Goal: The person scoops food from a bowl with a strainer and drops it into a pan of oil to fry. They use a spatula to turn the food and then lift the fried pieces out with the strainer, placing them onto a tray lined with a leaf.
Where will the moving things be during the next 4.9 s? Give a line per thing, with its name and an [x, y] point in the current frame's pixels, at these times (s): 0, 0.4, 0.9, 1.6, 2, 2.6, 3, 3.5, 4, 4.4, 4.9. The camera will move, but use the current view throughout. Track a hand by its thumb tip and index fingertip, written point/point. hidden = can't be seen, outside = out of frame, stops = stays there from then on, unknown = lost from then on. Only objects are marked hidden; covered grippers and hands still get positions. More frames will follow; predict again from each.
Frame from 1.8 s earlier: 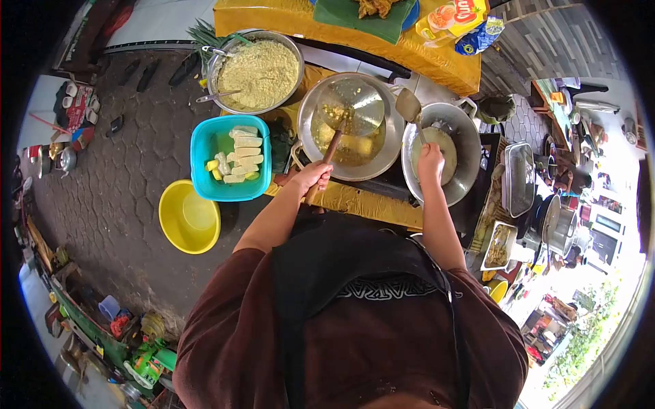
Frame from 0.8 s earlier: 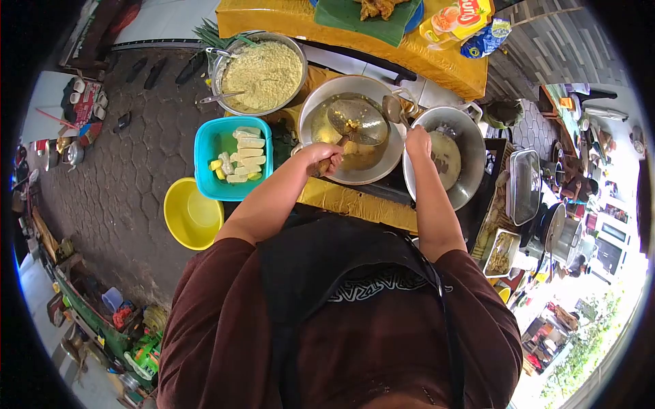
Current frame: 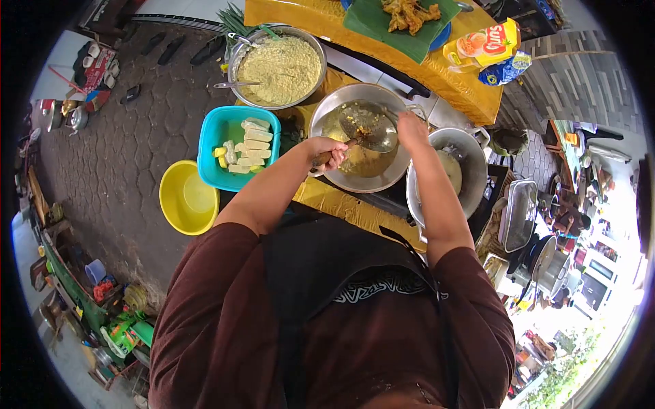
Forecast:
metal strainer with wooden handle: [364, 131] [356, 132] [356, 125] [352, 114] [357, 100] [334, 101] [342, 121] [348, 133] [352, 150] [361, 157] [373, 145]
metal spatula: [386, 112] [365, 100] [388, 125] [369, 168] [360, 170] [349, 167] [367, 155] [398, 184] [399, 182] [389, 188] [422, 182]
left hand: [348, 148]/[344, 156] [339, 152]/[338, 162] [328, 162]/[322, 167] [295, 156]/[289, 152] [294, 146]/[291, 144] [285, 145]/[278, 144] [295, 157]/[290, 154] [291, 157]/[289, 152] [301, 175]/[298, 170] [317, 182]/[312, 181] [315, 177]/[312, 176]
right hand: [405, 124]/[404, 119] [388, 113]/[387, 108] [416, 159]/[416, 154] [390, 201]/[388, 200] [371, 206]/[369, 203] [361, 210]/[357, 204] [375, 200]/[373, 195] [402, 212]/[405, 210] [402, 204]/[401, 205] [404, 215]/[403, 214] [425, 224]/[426, 220]

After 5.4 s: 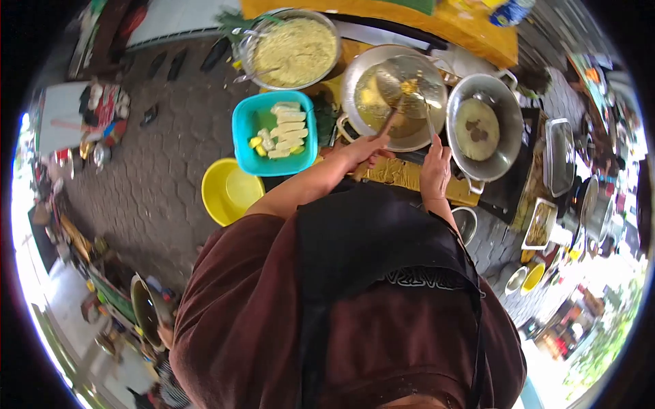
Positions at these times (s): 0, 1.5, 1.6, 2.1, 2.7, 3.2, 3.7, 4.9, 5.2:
metal strainer with wooden handle: [407, 89] [335, 86] [336, 86] [358, 87] [373, 85] [369, 91] [352, 91] [392, 69] [393, 70]
metal spatula: [427, 104] [332, 99] [332, 99] [350, 100] [360, 97] [360, 105] [344, 102] [373, 83] [374, 82]
pale tempeh slice: hidden hidden hidden [279, 152] [371, 154] hidden hidden hidden hidden
pale tempeh slice: hidden hidden hidden hidden hidden [278, 141] [287, 142] [352, 135] [381, 134]
left hand: [389, 139]/[385, 147] [321, 139]/[323, 138] [322, 139]/[324, 138] [334, 139]/[333, 140] [345, 138]/[343, 138] [347, 148]/[346, 146] [331, 144]/[332, 141] [345, 124]/[342, 125] [348, 124]/[346, 124]
right hand: [431, 153]/[437, 136] [273, 149]/[273, 146] [272, 150]/[271, 147] [278, 153]/[279, 148] [365, 155]/[380, 152] [317, 153]/[321, 146] [278, 148]/[276, 144] [308, 156]/[317, 145] [390, 144]/[399, 139]

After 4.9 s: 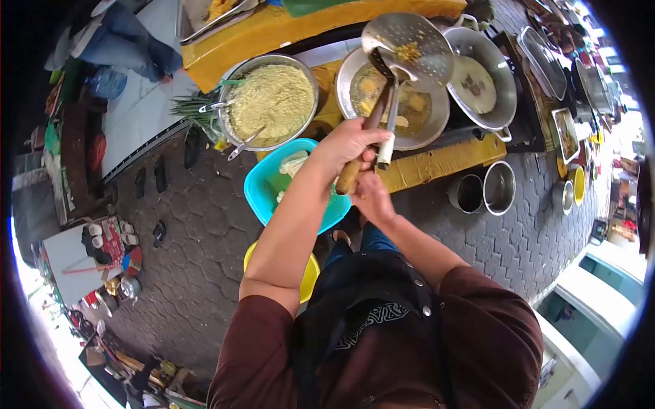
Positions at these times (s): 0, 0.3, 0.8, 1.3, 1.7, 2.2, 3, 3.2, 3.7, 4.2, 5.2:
metal strainer with wooden handle: [405, 54] [405, 55] [392, 77] [366, 88] [342, 75] [344, 73] [348, 70] [351, 67] [369, 45] [389, 28] [398, 79]
metal spatula: [394, 78] [393, 78] [386, 100] [360, 100] [340, 90] [342, 89] [345, 88] [347, 85] [361, 70] [381, 54] [398, 107]
pale tempeh slice: [387, 149] [419, 131] [363, 133] hidden hidden hidden hidden hidden hidden hidden hidden
pale tempeh slice: hidden hidden hidden hidden hidden hidden hidden hidden [346, 174] [397, 132] hidden
left hand: [391, 135]/[386, 139] [393, 134]/[389, 136] [403, 156]/[395, 155] [371, 158]/[368, 156] [343, 134]/[340, 136] unknown
right hand: [352, 194]/[355, 179] [422, 139]/[429, 129] [395, 155]/[397, 144] [298, 197]/[293, 194] [286, 182]/[281, 178] [291, 183]/[286, 178] [308, 181]/[302, 176] [307, 183]/[301, 178] [358, 183]/[360, 174] [400, 136]/[405, 135] [398, 152]/[399, 158]

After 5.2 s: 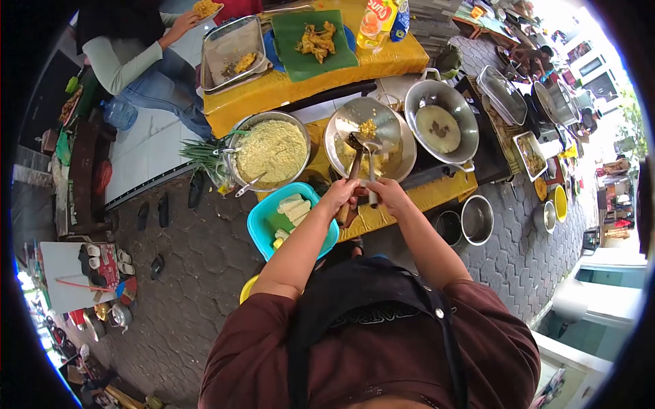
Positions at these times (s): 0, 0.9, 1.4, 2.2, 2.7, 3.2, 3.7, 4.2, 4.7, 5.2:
metal strainer with wooden handle: [366, 130] [364, 147] [366, 142] [373, 139] [370, 140] [371, 146] stops
metal spatula: [367, 150] [416, 135] [406, 131] [399, 122] [390, 121] [380, 112] [377, 103] [364, 103] [357, 105] [348, 110]
left hand: [358, 180]/[361, 186] [367, 191]/[369, 198] [374, 181]/[376, 188] [380, 173]/[383, 180] [379, 173]/[382, 182] [382, 177]/[382, 181] [383, 173]/[385, 177] [383, 176]/[387, 180] [384, 178]/[389, 184] [387, 174]/[392, 178]
right hand: [369, 183]/[371, 189] [418, 148]/[418, 151] [418, 149]/[418, 153] [416, 135]/[418, 141] [411, 130]/[412, 135] [402, 112]/[407, 116] [395, 93]/[394, 94] [377, 84]/[379, 87] [368, 88]/[367, 87] [356, 94]/[353, 93]

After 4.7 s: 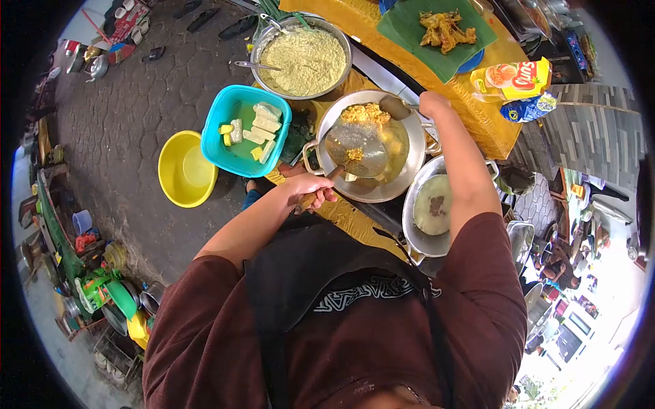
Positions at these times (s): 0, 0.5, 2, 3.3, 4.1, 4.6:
metal spatula: [399, 107] [388, 102] [408, 120] [394, 128] [398, 122] [392, 117]
golden corn fritter: [366, 115] [364, 116] [367, 136] [349, 152] [352, 143] [353, 139]
left hand: [331, 184]/[328, 194] [338, 185]/[336, 193] [325, 200]/[320, 203] [325, 216]/[322, 220] [344, 195]/[343, 204] [345, 187]/[346, 198]
right hand: [427, 108]/[427, 106] [411, 99]/[410, 96] [444, 156]/[443, 154] [423, 158]/[424, 158] [430, 143]/[431, 142] [425, 138]/[425, 137]

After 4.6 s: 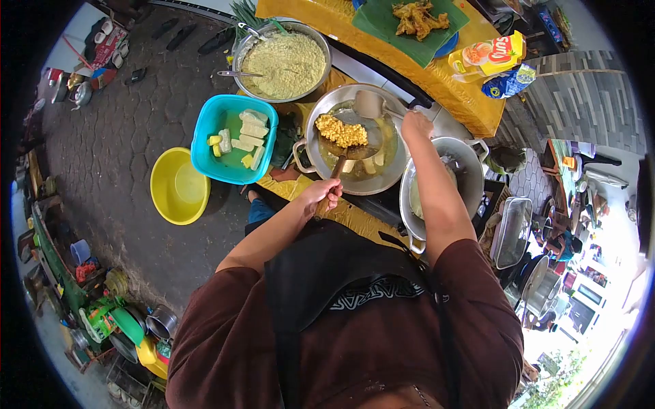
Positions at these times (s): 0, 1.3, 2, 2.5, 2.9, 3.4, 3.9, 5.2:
metal strainer with wooden handle: [349, 137] [344, 136] [348, 128] [350, 120] [366, 105] [382, 89] [366, 96] [341, 145]
metal spatula: [377, 106] [378, 100] [367, 100] [416, 148] [352, 167] [338, 161] [328, 159] [376, 193]
golden corn fritter: [341, 132] [338, 129] [342, 120] [346, 107] [365, 88] [381, 69] [364, 80] [345, 133]
left hand: [339, 179]/[341, 189] [332, 185]/[332, 193] [334, 177]/[333, 184] [311, 174]/[309, 179] [297, 160]/[298, 164] [284, 138]/[289, 147] [284, 136]/[286, 143] [280, 157]/[275, 157]
right hand: [412, 122]/[411, 121] [412, 109]/[411, 108] [404, 109]/[403, 104] [429, 189]/[428, 190] [367, 205]/[369, 204] [343, 198]/[347, 199] [334, 197]/[334, 197] [376, 227]/[378, 226]

